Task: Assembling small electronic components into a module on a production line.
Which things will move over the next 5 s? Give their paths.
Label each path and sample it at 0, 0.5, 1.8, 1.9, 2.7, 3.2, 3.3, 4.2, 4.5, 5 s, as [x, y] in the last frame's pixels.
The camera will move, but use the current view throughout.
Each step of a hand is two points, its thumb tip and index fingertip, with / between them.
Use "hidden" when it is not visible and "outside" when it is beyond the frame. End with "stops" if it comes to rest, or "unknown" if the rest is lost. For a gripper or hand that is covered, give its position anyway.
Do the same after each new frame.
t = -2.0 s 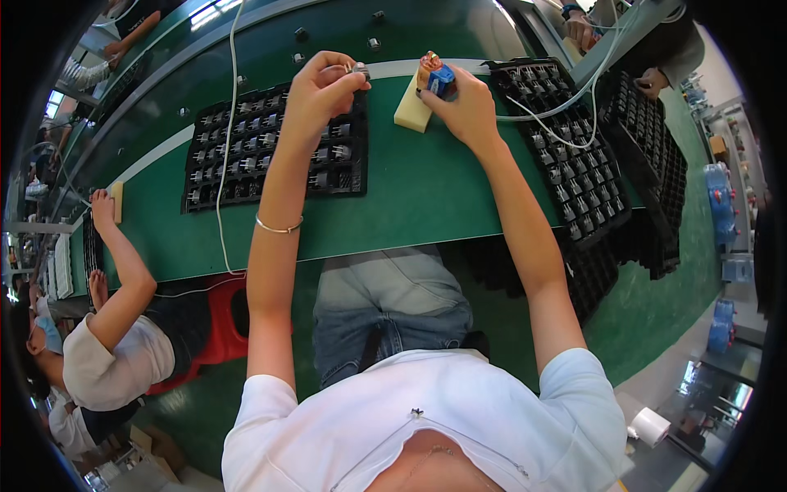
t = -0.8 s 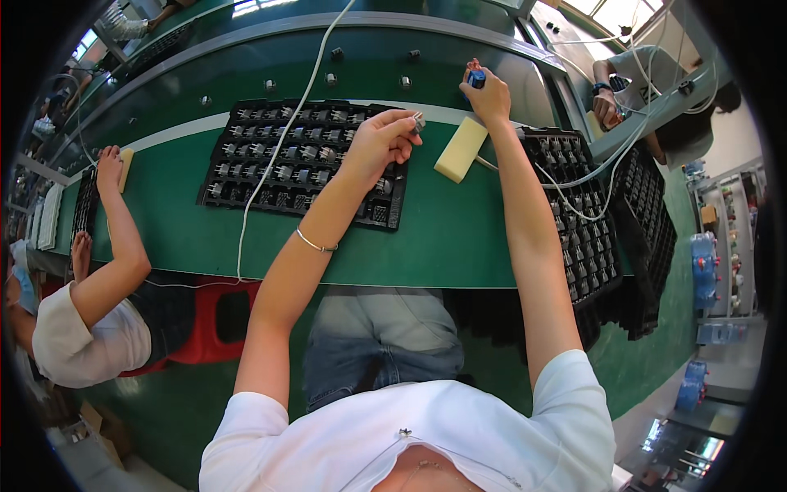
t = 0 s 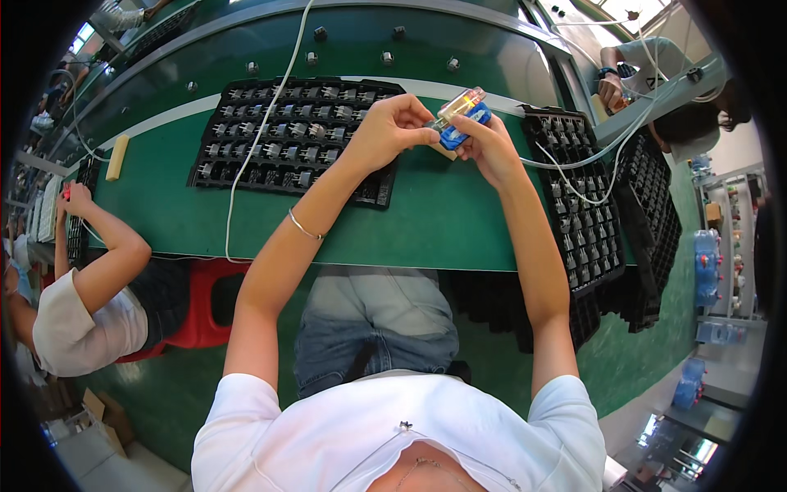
blue test clamp with cable: [462, 118] [462, 124] [476, 106] [475, 106] [479, 109] [480, 108] [487, 106] [478, 108] [494, 109] [476, 108]
small grey pronged component: hidden hidden [374, 74] [377, 71] [396, 95] [393, 96] [389, 97] [391, 90] [395, 94] [400, 96]
left hand: [437, 136]/[428, 124] [444, 142]/[433, 130] [360, 67]/[365, 69] [367, 64]/[372, 65] [388, 80]/[399, 85] [386, 81]/[400, 91] [385, 81]/[398, 95] [382, 80]/[393, 93] [387, 82]/[398, 92] [390, 87]/[401, 96]
right hand: [456, 116]/[446, 115] [459, 122]/[446, 121] [461, 120]/[476, 100] [460, 120]/[476, 99] [462, 121]/[478, 103] [461, 118]/[478, 106] [470, 111]/[485, 106] [464, 118]/[482, 105] [480, 112]/[494, 107] [458, 122]/[483, 122]

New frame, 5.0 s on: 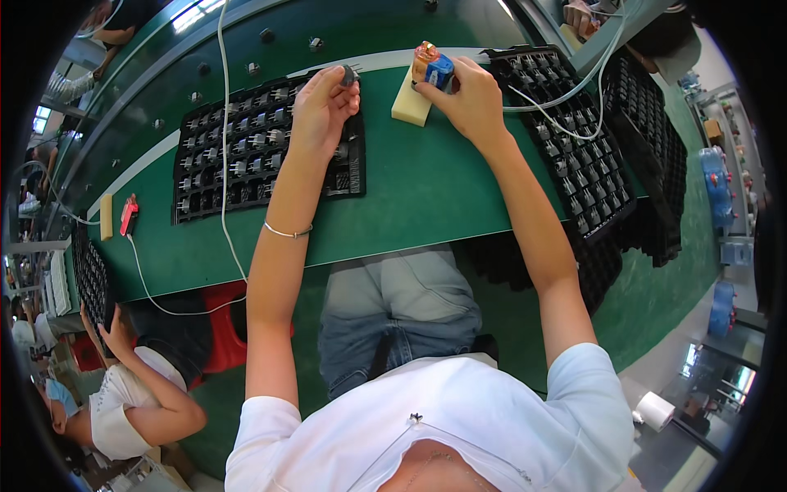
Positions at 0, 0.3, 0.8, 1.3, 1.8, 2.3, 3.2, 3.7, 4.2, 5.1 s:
blue test clamp with cable: [432, 66] [432, 67] [433, 65] [408, 14] [401, 38] [424, 78] [450, 70] [431, 67] stops
small grey pronged component: [347, 76] [348, 77] [347, 77] [344, 77] [350, 70] [384, 92] hidden hidden hidden hidden
small grey pronged component: hidden hidden hidden hidden hidden hidden hidden [205, 152] [318, 60] [328, 70]
left hand: [334, 71]/[348, 77] [339, 71]/[350, 75] [341, 72]/[354, 71] [343, 76]/[360, 72] [353, 72]/[351, 71] [397, 96]/[389, 95] [205, 172]/[189, 179] [200, 151]/[191, 153] [300, 58]/[319, 56] [317, 61]/[335, 52]
right hand: [416, 85]/[444, 78] [416, 86]/[447, 83] [417, 84]/[440, 74] [394, 27]/[405, 22] [380, 45]/[380, 42] [417, 75]/[406, 76] [433, 79]/[447, 57] [418, 85]/[433, 60] [415, 87]/[430, 65] [419, 86]/[435, 67]

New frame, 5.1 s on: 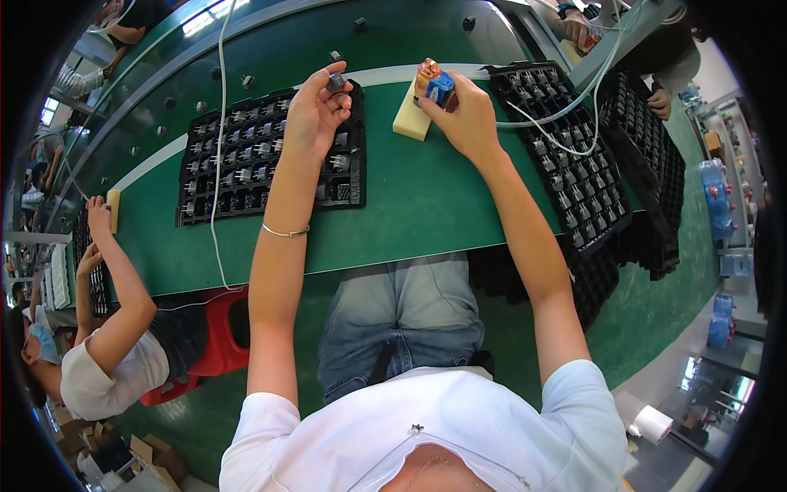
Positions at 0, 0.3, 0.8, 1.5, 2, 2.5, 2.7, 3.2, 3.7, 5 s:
blue test clamp with cable: [435, 82] [437, 83] [422, 35] [416, 67] [430, 99] [466, 83] [457, 88] [442, 85] [435, 82] [406, 27]
small grey pronged component: [334, 82] [340, 83] [345, 76] [373, 86] [395, 108] hidden hidden hidden hidden hidden
small grey pronged component: hidden hidden hidden hidden hidden hidden hidden hidden [308, 94] [351, 71]
left hand: [325, 74]/[342, 66] [331, 76]/[340, 70] [340, 74]/[349, 77] [385, 96]/[377, 84] [409, 124]/[394, 109] [240, 169]/[221, 186] [234, 173]/[218, 188] [231, 171]/[218, 174] [291, 87]/[316, 81] [342, 68]/[347, 70]
right hand: [422, 101]/[437, 83] [423, 101]/[438, 80] [404, 47]/[418, 38] [404, 65]/[399, 67] [426, 96]/[412, 99] [448, 82]/[457, 67] [439, 98]/[453, 68] [425, 100]/[443, 74] [423, 100]/[439, 77] [398, 42]/[410, 31]

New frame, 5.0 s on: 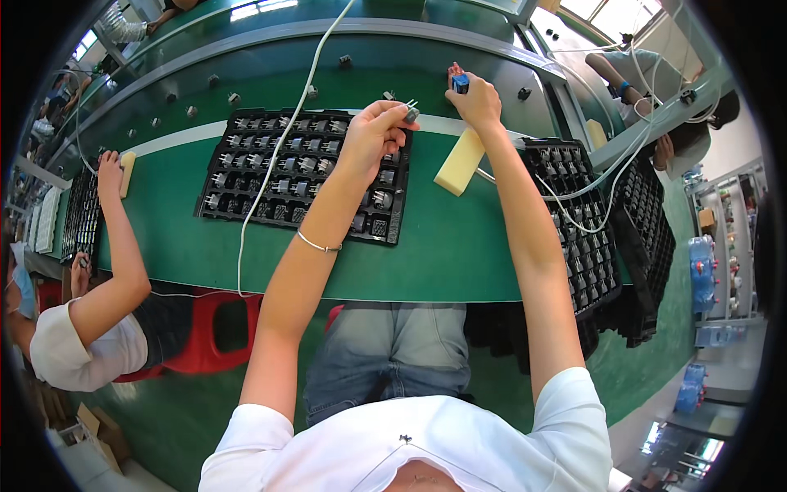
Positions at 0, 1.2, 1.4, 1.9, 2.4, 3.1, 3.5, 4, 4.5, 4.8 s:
blue test clamp with cable: [459, 81] [493, 152] [491, 150] [484, 146] [479, 145] [483, 149] [469, 89] [462, 95] [472, 150] [471, 151]
small grey pronged component: [409, 113] hidden hidden hidden hidden hidden hidden hidden [441, 102] [441, 102]
small grey pronged component: hidden hidden hidden hidden [250, 169] [400, 121] [383, 138] [412, 134] [445, 148] [443, 151]
left hand: [403, 108]/[405, 111] [242, 174]/[229, 173] [215, 195]/[206, 195] [213, 193]/[202, 195] [238, 163]/[236, 168] [392, 107]/[404, 109] [388, 110]/[410, 117] [414, 118]/[426, 127] [450, 158]/[434, 147] [450, 162]/[432, 150]
right hand: [448, 93]/[460, 85] [482, 159]/[488, 143] [476, 158]/[494, 130] [469, 159]/[485, 137] [466, 161]/[482, 137] [467, 160]/[482, 134] [457, 97]/[468, 92] [447, 101]/[451, 98] [472, 144]/[458, 138] [471, 146]/[456, 141]

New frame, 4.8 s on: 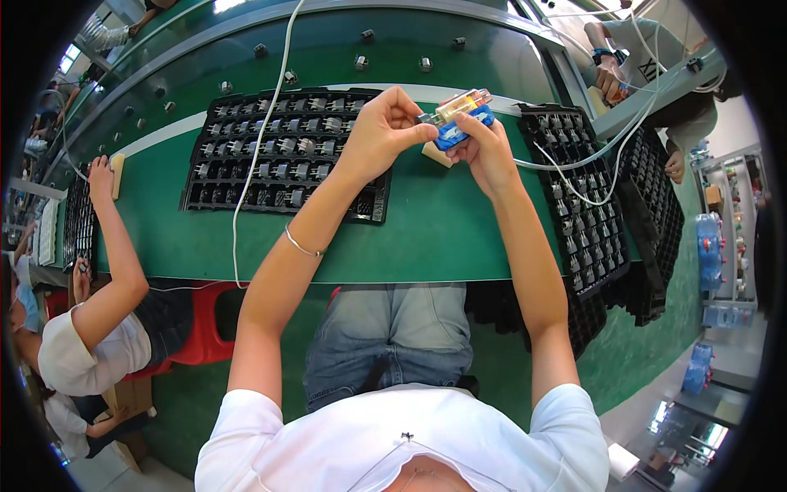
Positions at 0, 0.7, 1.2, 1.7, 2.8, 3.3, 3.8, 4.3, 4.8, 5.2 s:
blue test clamp with cable: [461, 118] [487, 118] [482, 121] [472, 112] [462, 54] [454, 91] [460, 117] [490, 120] [470, 114] [470, 113]
small grey pronged component: [428, 119] hidden hidden hidden hidden [431, 66] stops
small grey pronged component: hidden hidden hidden [358, 103] [400, 98] [413, 103] [428, 123] hidden hidden hidden
small grey pronged component: hidden hidden hidden hidden hidden hidden hidden hidden [318, 135] [417, 89]
left hand: [438, 131]/[418, 119] [401, 136]/[378, 121] [266, 162]/[244, 178] [339, 106]/[333, 100] [392, 94]/[402, 93] [417, 110]/[409, 104] [431, 129]/[424, 118] [290, 160]/[260, 166] [322, 139]/[308, 138] [415, 87]/[411, 83]
right hand: [461, 113]/[445, 108] [480, 119]/[476, 110] [462, 127]/[479, 111] [456, 125]/[476, 110] [447, 63]/[461, 57] [440, 90]/[440, 89] [459, 118]/[444, 111] [473, 122]/[494, 99] [456, 130]/[473, 111] [455, 129]/[471, 109]

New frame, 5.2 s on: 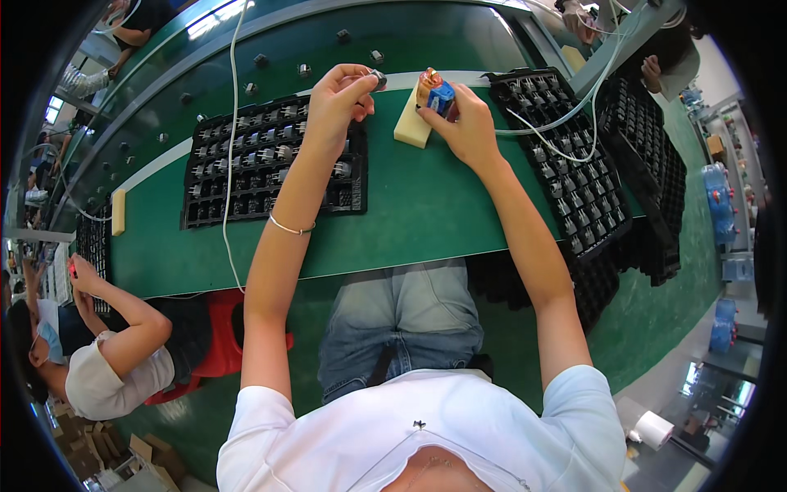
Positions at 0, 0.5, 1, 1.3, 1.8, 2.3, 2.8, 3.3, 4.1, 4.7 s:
blue test clamp with cable: [437, 93] [439, 85] [420, 33] [411, 45] [432, 97] [437, 100] [454, 94] [446, 93] stops
small grey pronged component: [376, 80] [364, 93] [363, 92] [364, 91] [407, 110] [413, 110] hidden hidden hidden hidden
small grey pronged component: hidden hidden hidden hidden hidden hidden hidden hidden [324, 116] [365, 93]
left hand: [373, 78]/[370, 76] [352, 85]/[360, 88] [352, 83]/[364, 86] [363, 86]/[375, 88] [401, 110]/[401, 112] [406, 110]/[406, 113] [366, 104]/[350, 108] [285, 169]/[264, 182] [321, 111]/[310, 121] [353, 79]/[372, 83]
right hand: [423, 111]/[437, 89] [420, 97]/[432, 80] [408, 45]/[421, 36] [399, 52]/[403, 49] [419, 99]/[416, 95] [426, 100]/[421, 102] [441, 95]/[444, 83] [429, 108]/[444, 86] [425, 108]/[441, 85] [423, 106]/[438, 85]

